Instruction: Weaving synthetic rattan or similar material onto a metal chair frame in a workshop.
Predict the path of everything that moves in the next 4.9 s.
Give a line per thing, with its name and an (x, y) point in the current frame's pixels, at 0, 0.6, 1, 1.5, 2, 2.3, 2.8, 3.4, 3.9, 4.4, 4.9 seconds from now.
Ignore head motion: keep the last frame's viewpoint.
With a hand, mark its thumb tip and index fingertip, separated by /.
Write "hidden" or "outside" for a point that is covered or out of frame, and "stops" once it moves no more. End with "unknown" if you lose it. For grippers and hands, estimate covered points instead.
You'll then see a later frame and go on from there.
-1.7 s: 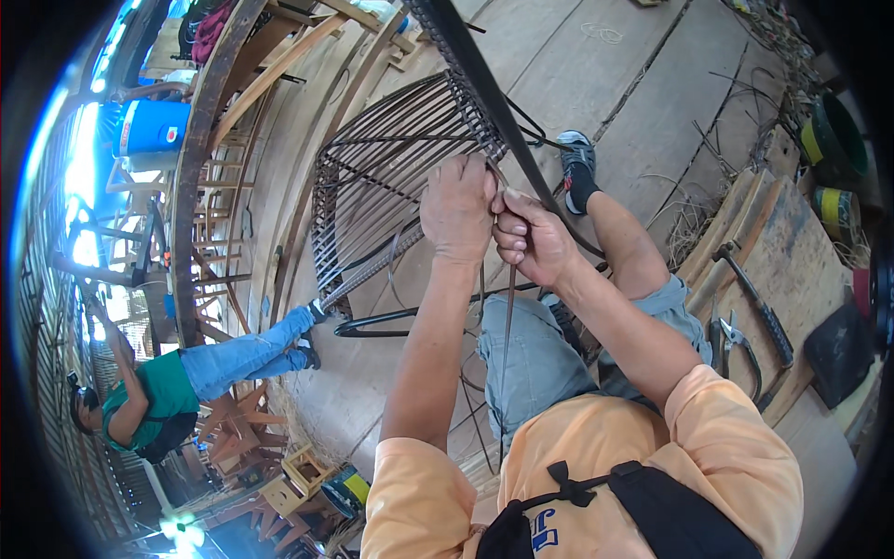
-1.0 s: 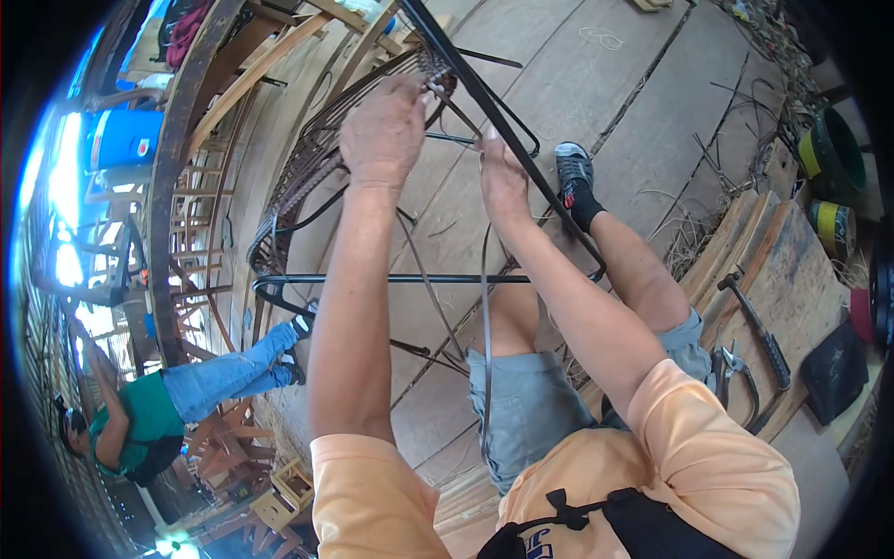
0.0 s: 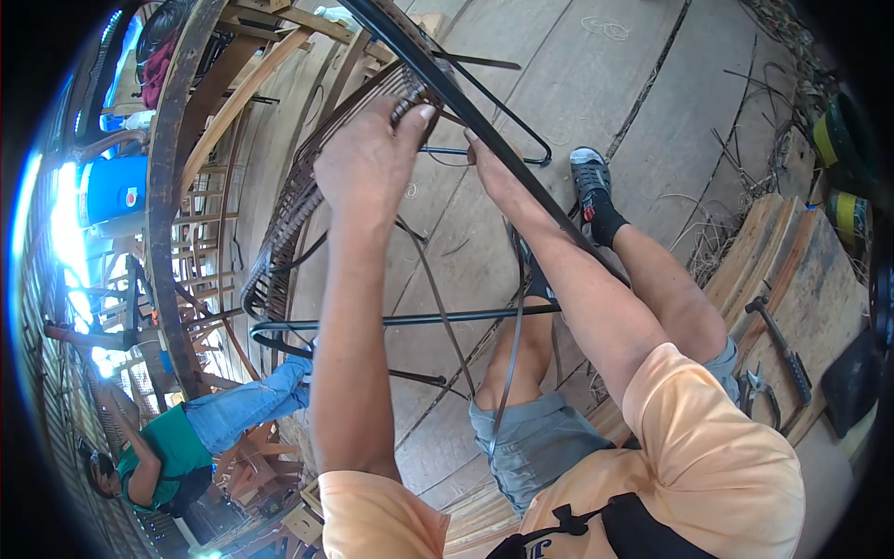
black metal chair frame with brown weave: (360, 140) (403, 227) (400, 239) (407, 245) (393, 235) (395, 223) stops
long brown synthetic rattan strip: (520, 279) (559, 323) (557, 355) (438, 386) (471, 329) (447, 353) (450, 364) (488, 362) (530, 341) (567, 279) (573, 257)
left hand: (422, 114)/(396, 111) (487, 229)/(467, 202) (490, 252)/(478, 216) (401, 245)/(397, 233) (452, 221)/(450, 210) (442, 233)/(433, 220) (449, 266)/(457, 258) (484, 298)/(476, 277) (532, 411)/(527, 382) (543, 255)/(552, 249) (609, 252)/(614, 264)
right hand: (477, 127)/(475, 155) (531, 211)/(524, 234) (546, 305)/(539, 303) (519, 339)/(507, 312) (501, 261)/(501, 235) (487, 273)/(472, 255) (485, 257)/(475, 240) (498, 237)/(488, 241) (551, 297)/(536, 282) (633, 264)/(622, 264) (537, 214)/(535, 227)

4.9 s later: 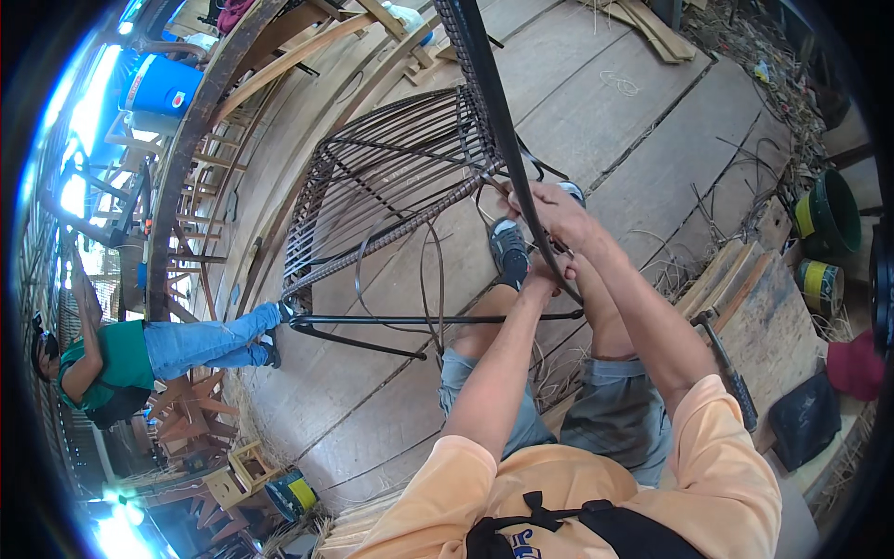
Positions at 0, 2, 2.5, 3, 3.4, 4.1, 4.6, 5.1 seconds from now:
long brown synthetic rattan strip: (538, 245) (653, 168) (663, 173) (570, 148) (469, 218) (443, 270) (412, 343) (483, 340)
left hand: (571, 254)/(573, 266) (537, 251)/(536, 245) (463, 268)/(460, 251) (465, 204)/(460, 180) (463, 251)/(450, 225) (414, 529)/(408, 528) (405, 473)/(412, 480) (392, 347)/(388, 329)
right hand: (514, 193)/(510, 207) (690, 221)/(692, 233) (670, 229)/(687, 202) (542, 201)/(538, 176) (608, 254)/(601, 252) (440, 284)/(434, 295) (405, 405)/(398, 393) (492, 245)/(470, 239)

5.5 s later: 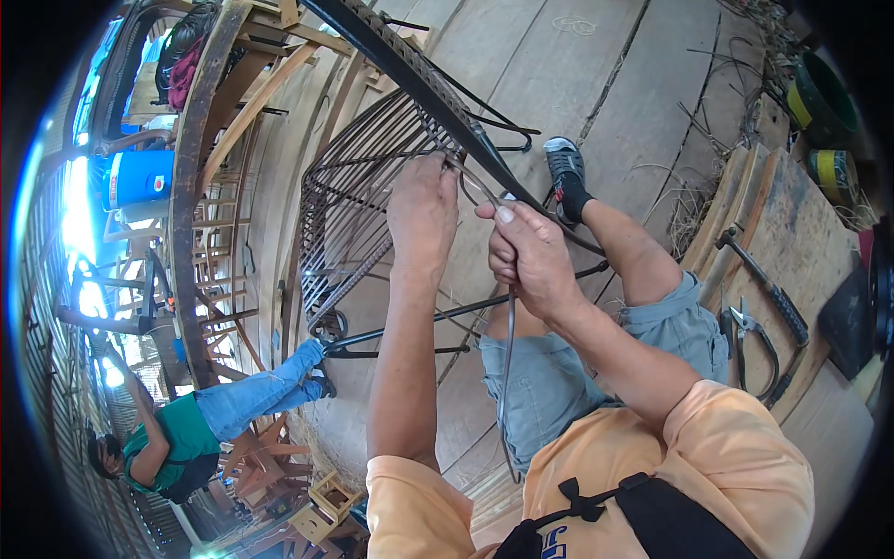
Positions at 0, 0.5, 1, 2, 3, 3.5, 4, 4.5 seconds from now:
long brown synthetic rattan strip: (511, 307) (514, 291) (501, 272) (506, 251) (482, 237) (509, 257) (549, 307) (509, 266)
left hand: (451, 174)/(441, 159) (453, 177)/(447, 155) (451, 168)/(442, 162) (447, 204)/(438, 187) (438, 160)/(427, 151) (533, 320)/(528, 310) (462, 163)/(448, 159) (457, 145)/(448, 146)
right hand: (504, 211)/(480, 220) (512, 197)/(511, 201) (512, 156)/(506, 169) (465, 141)/(460, 150) (456, 162)/(458, 164) (467, 180)/(459, 191) (492, 221)/(493, 223) (504, 219)/(507, 226)

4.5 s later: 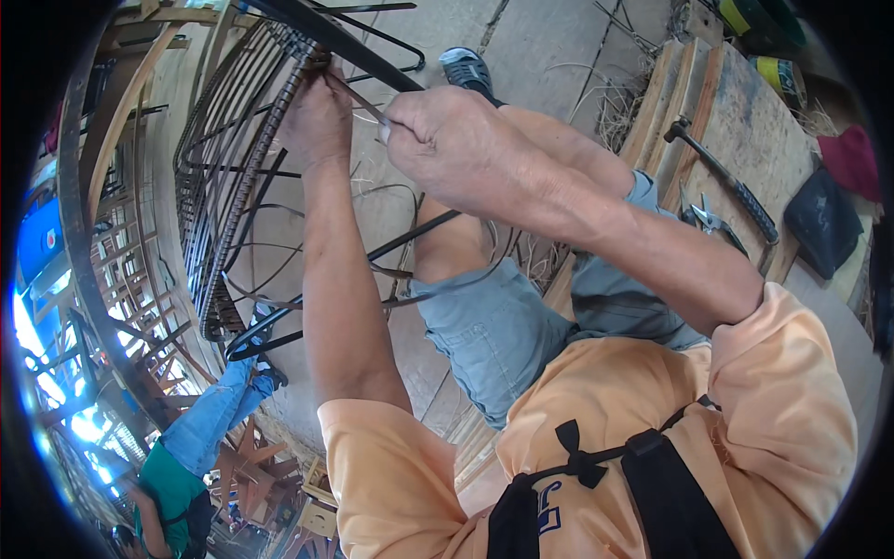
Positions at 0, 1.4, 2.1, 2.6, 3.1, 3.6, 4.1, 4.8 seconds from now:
black metal chair frame with brown weave: (258, 140) (278, 125) (252, 149) (244, 147) stops
long brown synthetic rattan strip: (419, 196) (374, 180) (332, 227) (352, 323) (374, 285) (382, 263) (371, 281) (370, 340)
left hand: (333, 69)/(324, 73) (359, 58)/(361, 67) (315, 108)/(325, 98) (305, 523)/(306, 515) outside (311, 416)/(290, 416) (235, 311)/(221, 310) (171, 370)/(181, 364)
right hand: (396, 132)/(403, 142) (355, 61)/(364, 77) (390, 133)/(393, 121) (356, 97)/(347, 126) (390, 129)/(389, 142) (375, 117)/(367, 106) (409, 109)/(396, 96) (394, 114)/(380, 115)

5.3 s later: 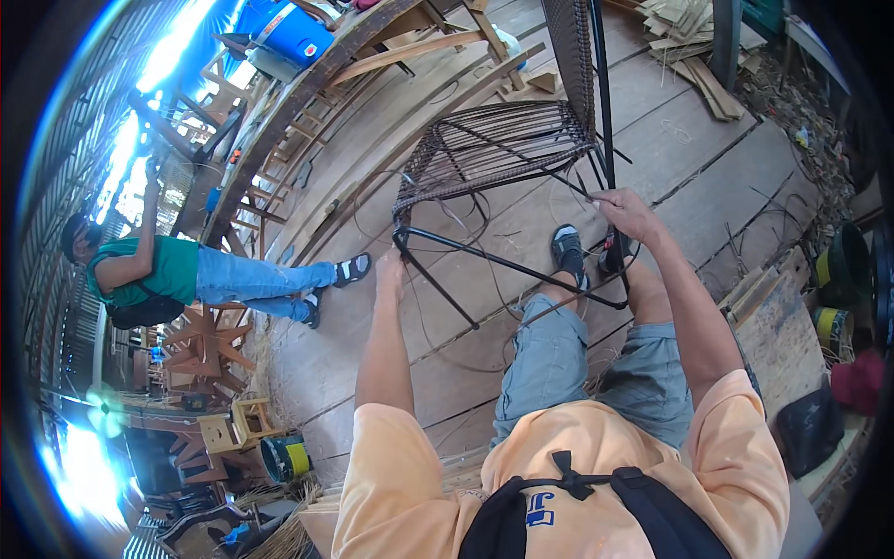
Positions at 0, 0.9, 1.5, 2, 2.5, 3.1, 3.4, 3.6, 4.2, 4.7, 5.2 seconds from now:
black metal chair frame with brown weave: (510, 151) (510, 151) (510, 151) (510, 151) (510, 151) (510, 151) (510, 151) (510, 151) (510, 151) (503, 157) (497, 168)
long brown synthetic rattan strip: (489, 300) (527, 382) (543, 367) (538, 372) (531, 377) (536, 373) (533, 379) (529, 379) (571, 315) (598, 299) (576, 337)
left hand: (396, 247)/(405, 254) (384, 367)/(376, 364) (346, 261)/(343, 256) (317, 251)/(318, 254) (293, 409)/(300, 417) (377, 277)/(376, 277) (294, 475)/(299, 476) (319, 467)/(317, 469) (521, 236)/(519, 219) (565, 164)/(558, 153) (561, 171)/(557, 157)
right hand: (597, 204)/(588, 202) (604, 207)/(594, 200) (598, 200)/(590, 198) (605, 197)/(598, 194) (604, 200)/(596, 197) (598, 199)/(591, 196) (601, 196)/(594, 194) (599, 198)/(595, 193) (600, 201)/(596, 211) (604, 219)/(600, 230) (604, 247)/(601, 252)

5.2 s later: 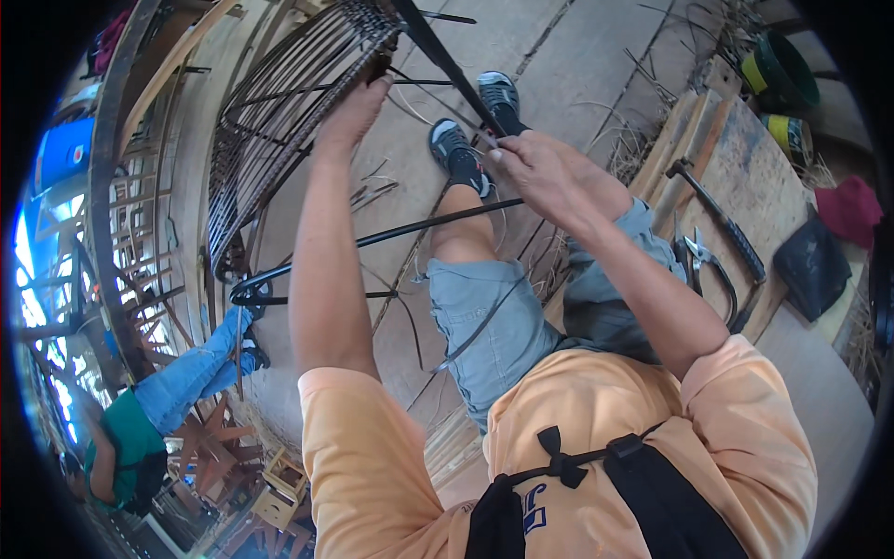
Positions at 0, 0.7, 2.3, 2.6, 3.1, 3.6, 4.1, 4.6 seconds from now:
black metal chair frame with brown weave: (307, 123) (311, 111) (303, 108) (301, 114) (297, 97) (294, 88) (309, 80) (304, 96)
long brown synthetic rattan strip: (510, 286) (507, 271) (396, 169) (389, 154) (334, 185) (355, 165) (352, 180) (411, 127)
left hand: (388, 78)/(377, 63) (394, 59)/(391, 62) (342, 32)/(328, 63) (330, 39)/(323, 62) (271, 96)/(269, 101) (312, 99)/(304, 110) (283, 100)/(281, 102) (368, 75)/(355, 65)
right hand: (493, 152)/(492, 157) (419, 89)/(425, 90) (388, 97)/(376, 120) (361, 49)/(351, 70) (365, 53)/(355, 64) (370, 52)/(361, 60) (375, 65)/(371, 87) (406, 101)/(397, 116)

